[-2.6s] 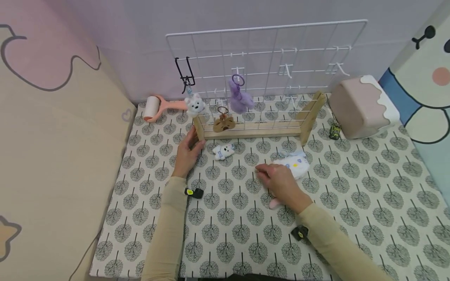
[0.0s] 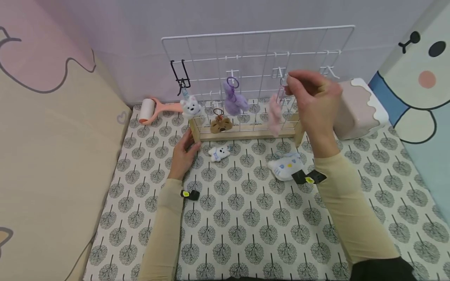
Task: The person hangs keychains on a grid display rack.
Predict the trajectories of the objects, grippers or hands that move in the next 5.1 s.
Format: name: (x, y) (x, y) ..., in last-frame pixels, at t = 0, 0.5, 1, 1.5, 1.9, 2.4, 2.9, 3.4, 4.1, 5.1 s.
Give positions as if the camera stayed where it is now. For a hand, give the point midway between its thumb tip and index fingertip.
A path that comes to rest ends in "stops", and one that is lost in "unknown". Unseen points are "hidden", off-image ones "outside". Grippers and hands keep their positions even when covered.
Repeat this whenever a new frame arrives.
right hand: (288, 76) (283, 82) (286, 96) (284, 123) (284, 136) (280, 147) (278, 150) (277, 150) (278, 153) (278, 155)

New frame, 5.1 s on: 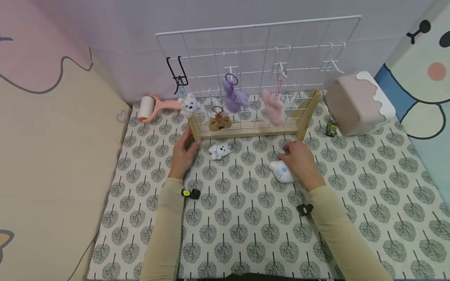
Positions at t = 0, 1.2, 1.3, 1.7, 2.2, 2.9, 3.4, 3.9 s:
white and blue Hello Kitty keychain: (283, 171) (286, 169) (286, 169) (284, 158) (292, 138) (287, 129) stops
right hand: (279, 153) (279, 147) (280, 145) (285, 135) (295, 114) (291, 109) (291, 124) (274, 146)

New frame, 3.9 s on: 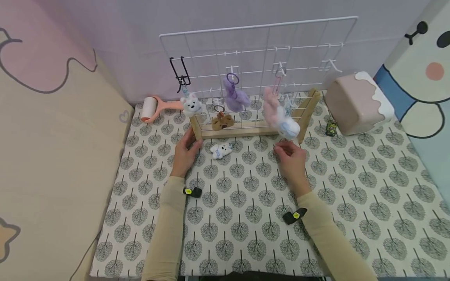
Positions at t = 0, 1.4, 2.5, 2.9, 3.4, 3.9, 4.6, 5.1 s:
small white plush bear keychain: (221, 151) (221, 150) (242, 151) (280, 153) (304, 139) (317, 110) (322, 103) (316, 96)
right hand: (274, 145) (228, 147) (264, 150) (290, 143) (316, 118) (339, 80) (339, 71) (330, 81)

